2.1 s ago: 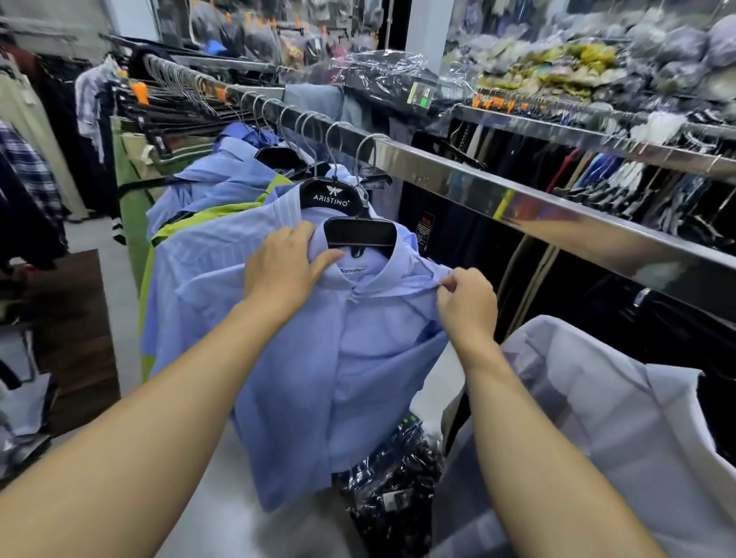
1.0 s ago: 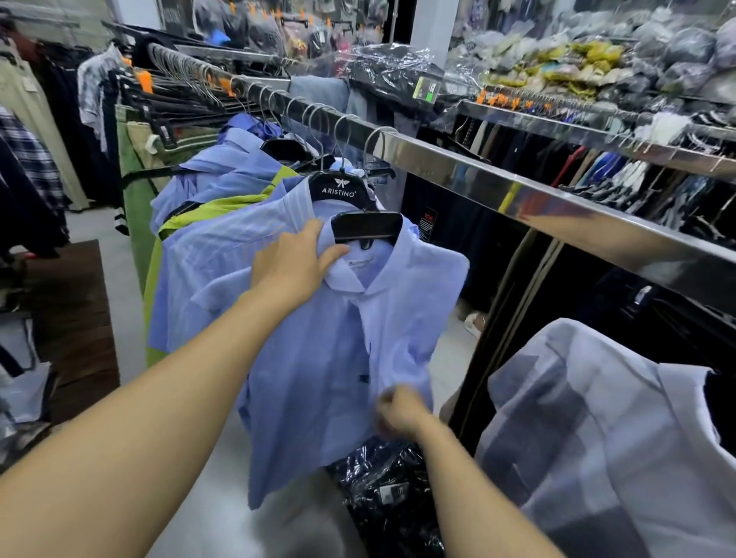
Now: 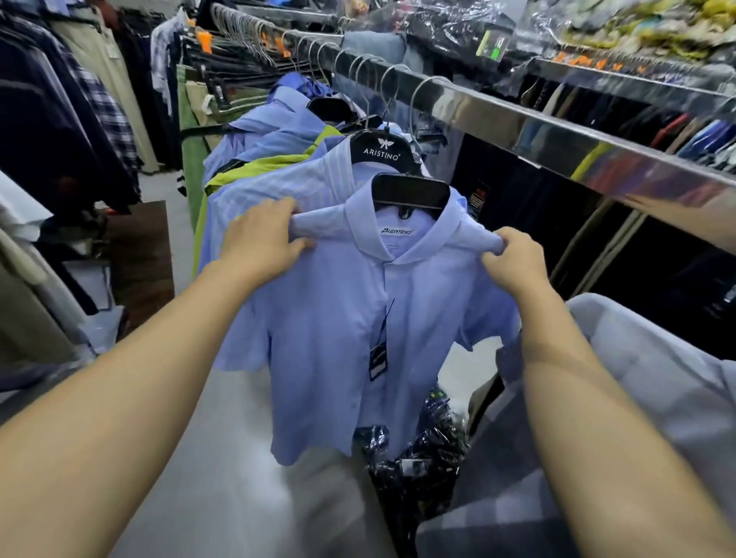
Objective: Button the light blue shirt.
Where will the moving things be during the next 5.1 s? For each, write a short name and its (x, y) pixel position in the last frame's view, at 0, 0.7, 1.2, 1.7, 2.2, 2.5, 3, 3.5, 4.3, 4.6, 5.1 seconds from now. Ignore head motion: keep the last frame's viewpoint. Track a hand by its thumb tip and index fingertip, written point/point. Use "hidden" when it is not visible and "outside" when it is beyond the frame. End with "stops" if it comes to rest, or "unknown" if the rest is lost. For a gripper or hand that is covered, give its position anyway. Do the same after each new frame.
plain light blue shirt on hanger: (362, 316) (373, 294) (375, 286) (368, 288) (360, 302) stops
left hand: (311, 243)/(295, 225) (353, 292)/(358, 277) (377, 295)/(365, 298) (362, 314)/(358, 314) (366, 368)/(353, 362) (390, 380)/(378, 374) (376, 365)/(369, 366) (367, 364)/(375, 361) (371, 356)/(374, 357) (368, 357)/(371, 355) (373, 363)/(369, 359)
right hand: (487, 255)/(482, 250) (387, 293)/(407, 282) (399, 330)/(403, 320) (390, 341)/(389, 350) (405, 359)/(411, 380) (387, 386)/(387, 383) (396, 376)/(396, 384) (382, 378)/(367, 376) (377, 361)/(372, 359) (373, 368)/(372, 359) (381, 371)/(375, 366)

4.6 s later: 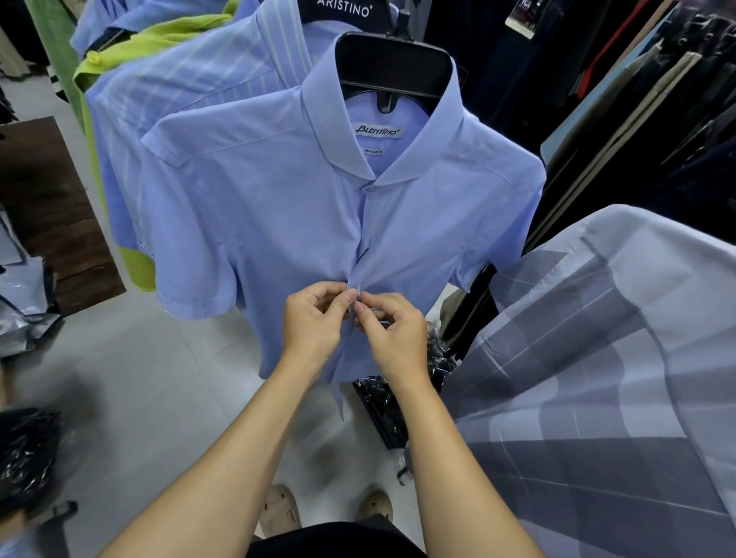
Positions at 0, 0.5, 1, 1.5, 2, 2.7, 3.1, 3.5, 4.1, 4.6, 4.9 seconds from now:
plain light blue shirt on hanger: (339, 224) (339, 230) (336, 234) (340, 233) (338, 228) (338, 232) (338, 230) (336, 231) (337, 235) (344, 244) (344, 246)
left hand: (351, 294)/(355, 291) (357, 300)/(352, 296) (340, 341)/(348, 329) (360, 344)/(357, 342) (347, 341)/(355, 338) (354, 342)/(348, 344) (353, 337)/(355, 340) (349, 347)/(348, 338) (357, 346)/(353, 342) (344, 382)/(342, 375) (339, 380)/(341, 376)
right hand: (358, 305)/(355, 296) (367, 306)/(359, 303) (360, 340)/(357, 329) (370, 347)/(366, 348) (358, 344)/(355, 340) (356, 349)/(359, 347) (359, 348)/(358, 345) (361, 349)/(357, 345) (351, 357)/(356, 349) (348, 380)/(350, 374) (355, 388)/(354, 383)

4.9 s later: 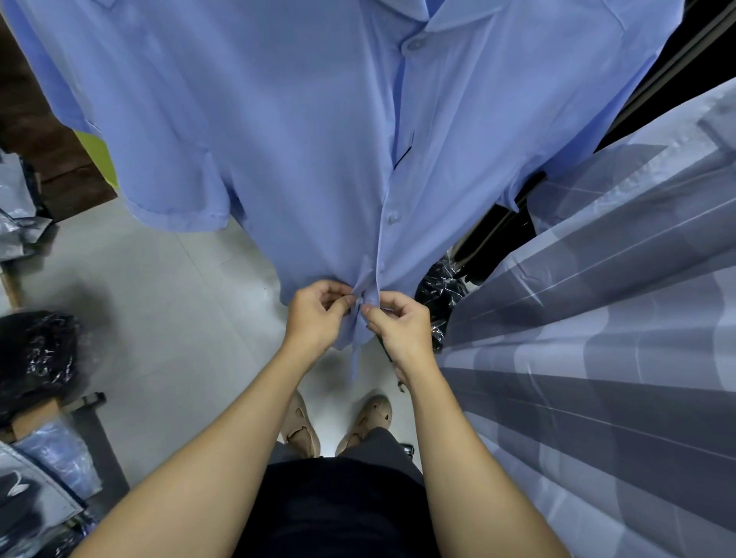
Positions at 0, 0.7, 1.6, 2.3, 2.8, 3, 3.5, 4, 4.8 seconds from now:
plain light blue shirt on hanger: (357, 138) (358, 130) (357, 122) (356, 128) (358, 134) (356, 137) (354, 144) (343, 159) (356, 198)
left hand: (347, 300)/(350, 296) (361, 300)/(360, 295) (354, 288)/(362, 300) (355, 289)/(362, 295) (356, 294)/(358, 295) (351, 297)/(358, 293) (353, 295)/(357, 284) (343, 291)/(343, 284) (351, 349)/(348, 336)
right hand: (365, 308)/(364, 303) (371, 303)/(372, 292) (365, 295)/(368, 286) (366, 305)/(379, 283) (366, 301)/(379, 282) (362, 304)/(377, 287) (357, 303)/(375, 293) (347, 294)/(348, 282) (354, 347)/(355, 338)

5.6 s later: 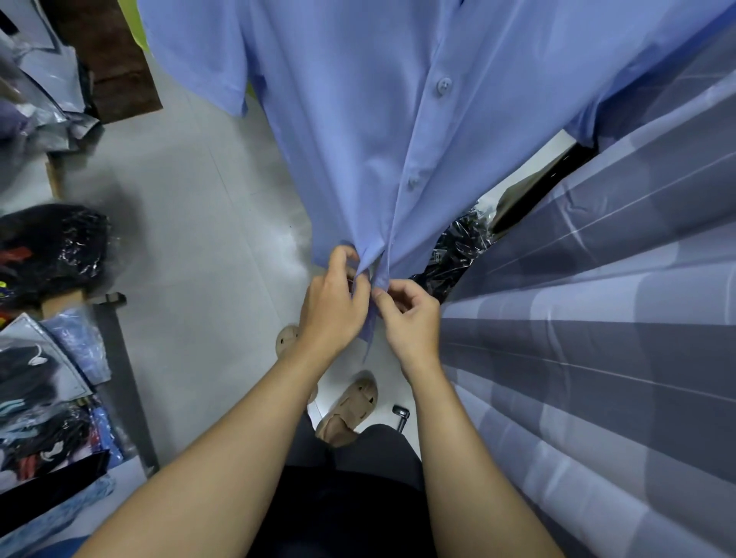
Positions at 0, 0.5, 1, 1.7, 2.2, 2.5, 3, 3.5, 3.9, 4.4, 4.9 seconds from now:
plain light blue shirt on hanger: (403, 92) (403, 94) (403, 94) (400, 88) (403, 90) (403, 90) (398, 111) (404, 146) (416, 144) (402, 138) (403, 126)
left hand: (365, 272)/(361, 265) (367, 280)/(370, 278) (364, 288)/(364, 279) (356, 280)/(362, 275) (362, 272)/(366, 280) (373, 276)/(363, 280) (365, 273)/(358, 271) (359, 320)/(357, 307) (380, 292)/(380, 288) (348, 315)/(345, 313) (355, 310)/(357, 312)
right hand: (377, 290)/(376, 290) (375, 288)/(374, 290) (375, 290)/(370, 285) (365, 291)/(366, 286) (369, 286)/(370, 281) (377, 284)/(376, 280) (370, 304)/(376, 289) (364, 321)/(364, 318) (382, 332)/(379, 327) (369, 325)/(373, 327) (360, 323)/(355, 327)

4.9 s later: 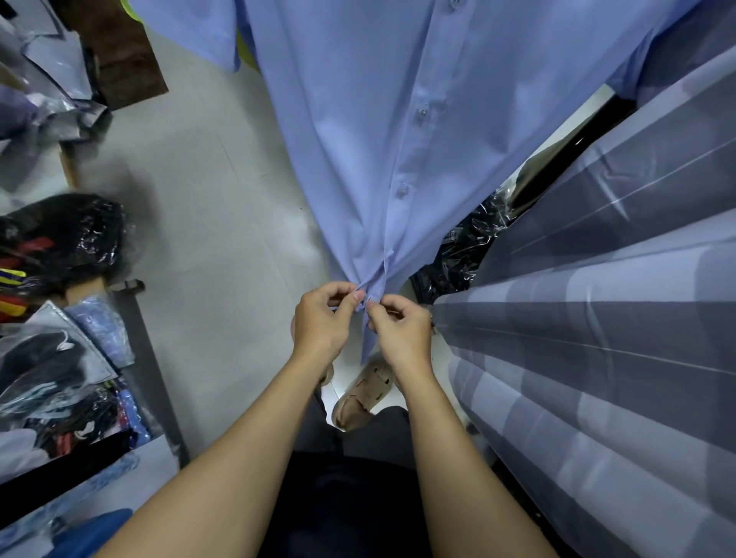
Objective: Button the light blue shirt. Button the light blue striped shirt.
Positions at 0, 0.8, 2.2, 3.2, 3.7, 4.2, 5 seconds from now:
plain light blue shirt on hanger: (412, 86) (414, 81) (417, 21) outside outside (641, 137) hidden
left hand: (365, 290)/(367, 292) (360, 284)/(373, 289) (365, 243)/(362, 237) unknown
right hand: (370, 303)/(365, 308) (372, 294)/(373, 290) (417, 244)/(409, 240) outside unknown

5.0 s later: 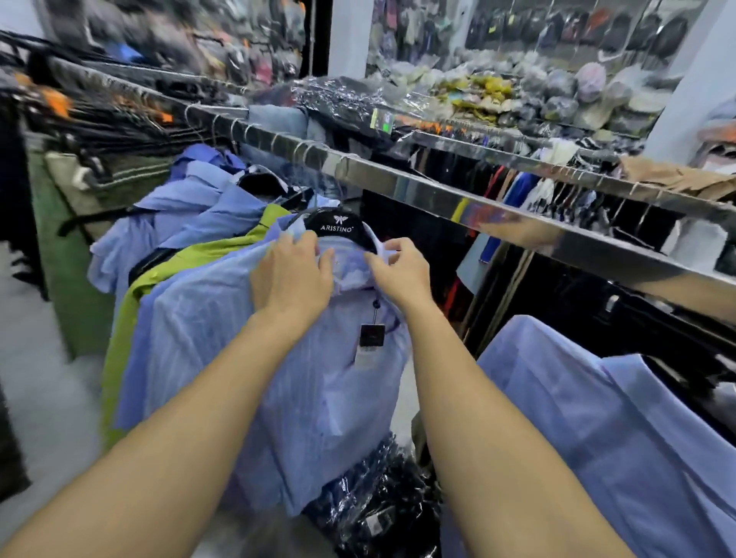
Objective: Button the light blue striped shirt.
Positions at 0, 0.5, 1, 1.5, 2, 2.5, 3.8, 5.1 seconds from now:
light blue striped shirt on hanger: (293, 357) (316, 357) (319, 369) (321, 370) (318, 371) (325, 365) (305, 335) (323, 349)
left hand: (327, 248)/(313, 255) (313, 256)/(300, 239) (311, 236)/(289, 232) (321, 246)/(296, 244) (287, 265)/(260, 262) (241, 317)/(211, 296) (325, 325)/(318, 328) (309, 332)/(310, 336)
right hand: (369, 254)/(382, 250) (374, 256)/(376, 266) (413, 273)/(405, 269) (383, 377)/(388, 380) (387, 280)/(390, 244) (443, 318)/(430, 307) (337, 343)/(342, 340) (359, 369)/(358, 371)

